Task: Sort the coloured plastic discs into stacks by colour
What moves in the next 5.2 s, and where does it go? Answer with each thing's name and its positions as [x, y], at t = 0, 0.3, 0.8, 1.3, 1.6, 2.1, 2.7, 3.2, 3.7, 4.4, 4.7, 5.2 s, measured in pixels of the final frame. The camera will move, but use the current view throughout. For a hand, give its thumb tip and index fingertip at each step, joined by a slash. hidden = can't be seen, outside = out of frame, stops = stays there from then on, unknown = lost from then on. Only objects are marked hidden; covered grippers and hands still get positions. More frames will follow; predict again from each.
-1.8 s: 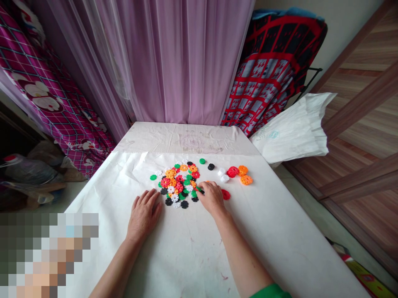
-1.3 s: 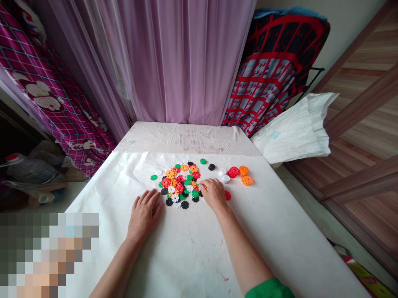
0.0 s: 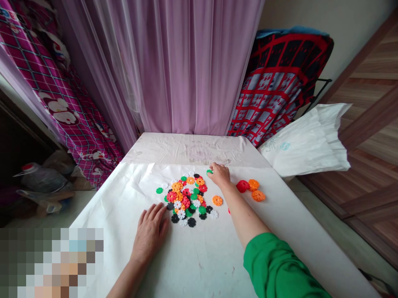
green plastic disc: [210, 171] [209, 174] [210, 181] stops
green plastic disc: [202, 210] [202, 210] [202, 210] [202, 210] [202, 210] [202, 210] [202, 210] [202, 210] [202, 210] [203, 208] [207, 202] [207, 202]
left hand: [164, 219]/[166, 208] [164, 219]/[166, 208] [165, 218]/[166, 208] [164, 218]/[166, 208] [164, 218]/[166, 208] [164, 217]/[166, 207] [164, 217]/[166, 207] [164, 217]/[166, 207] [164, 217]/[166, 207] [164, 215]/[166, 204] [165, 210]/[164, 199] [162, 199]/[159, 189]
right hand: [210, 172]/[210, 169] [209, 177]/[206, 171] [211, 185]/[208, 183] [208, 186]/[207, 184] [216, 174]/[212, 171] [219, 185]/[215, 183] [228, 180]/[222, 181] [228, 184]/[224, 187] [203, 199]/[199, 199] [204, 210]/[202, 208] [208, 205]/[206, 199] [207, 203]/[206, 199]

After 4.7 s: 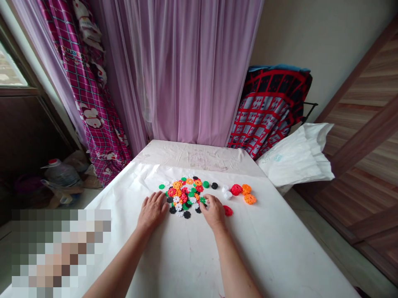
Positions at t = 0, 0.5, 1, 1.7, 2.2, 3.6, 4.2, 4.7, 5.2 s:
green plastic disc: [203, 199] [202, 200] [207, 192] [207, 184] hidden hidden hidden hidden hidden
left hand: [165, 203]/[165, 195] [163, 195]/[161, 187] [163, 190]/[163, 183] [155, 184]/[156, 181] stops
right hand: [203, 203]/[202, 198] [203, 201]/[203, 199] [208, 194]/[208, 190] [208, 184]/[207, 181] [199, 188]/[196, 189] [211, 180]/[208, 181] [206, 186]/[209, 183] stops

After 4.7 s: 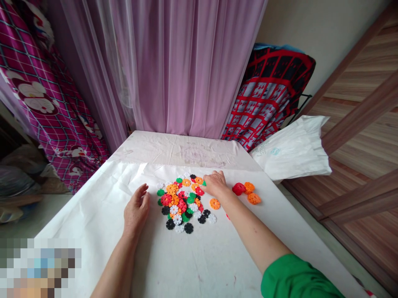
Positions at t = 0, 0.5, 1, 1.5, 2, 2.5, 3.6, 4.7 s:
green plastic disc: [192, 196] [192, 196] [192, 194] [209, 179] [207, 184] stops
right hand: [202, 186]/[206, 184] [204, 186]/[206, 183] [195, 197]/[191, 195] [211, 183]/[208, 174] [209, 185]/[206, 178] [214, 184]/[209, 185] [190, 204]/[190, 200] [209, 185]/[206, 178]

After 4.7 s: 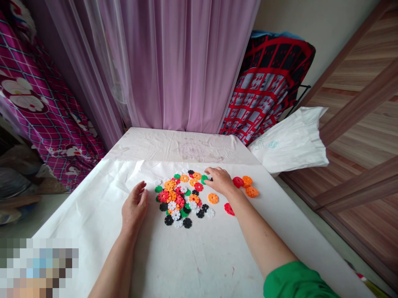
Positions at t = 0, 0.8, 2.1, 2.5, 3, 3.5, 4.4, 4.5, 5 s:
right hand: [208, 180]/[205, 173] [209, 180]/[203, 177] [205, 175]/[202, 175] [209, 175]/[205, 175] [206, 181]/[203, 174] [203, 181]/[205, 177] [196, 198]/[194, 200] [193, 203]/[192, 206] [188, 204]/[185, 200]

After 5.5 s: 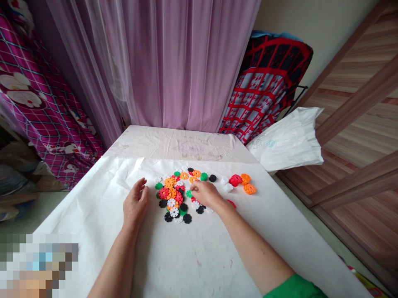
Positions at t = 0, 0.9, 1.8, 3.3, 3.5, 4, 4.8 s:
green plastic disc: [189, 194] [205, 175] stops
white plastic disc: hidden hidden hidden hidden [211, 201] [217, 214] [216, 217]
left hand: [145, 187]/[145, 180] [145, 187]/[145, 180] [145, 187]/[145, 180] [149, 202]/[149, 194] stops
right hand: [194, 192]/[190, 192] [210, 171]/[206, 169] [203, 177]/[203, 174] [199, 203]/[196, 205] [216, 201]/[211, 200] [224, 213]/[219, 214] [221, 214]/[220, 210]

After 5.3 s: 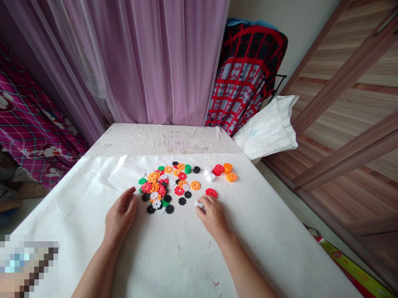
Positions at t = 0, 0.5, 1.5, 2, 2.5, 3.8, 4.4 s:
white plastic disc: [186, 187] [186, 187] [186, 187] [186, 187] [198, 199] stops
right hand: [201, 205]/[197, 204] [199, 201]/[195, 199] [199, 201]/[196, 201] [186, 189]/[184, 187] [200, 202]/[198, 198] [159, 209]/[159, 202] [153, 206]/[154, 203]

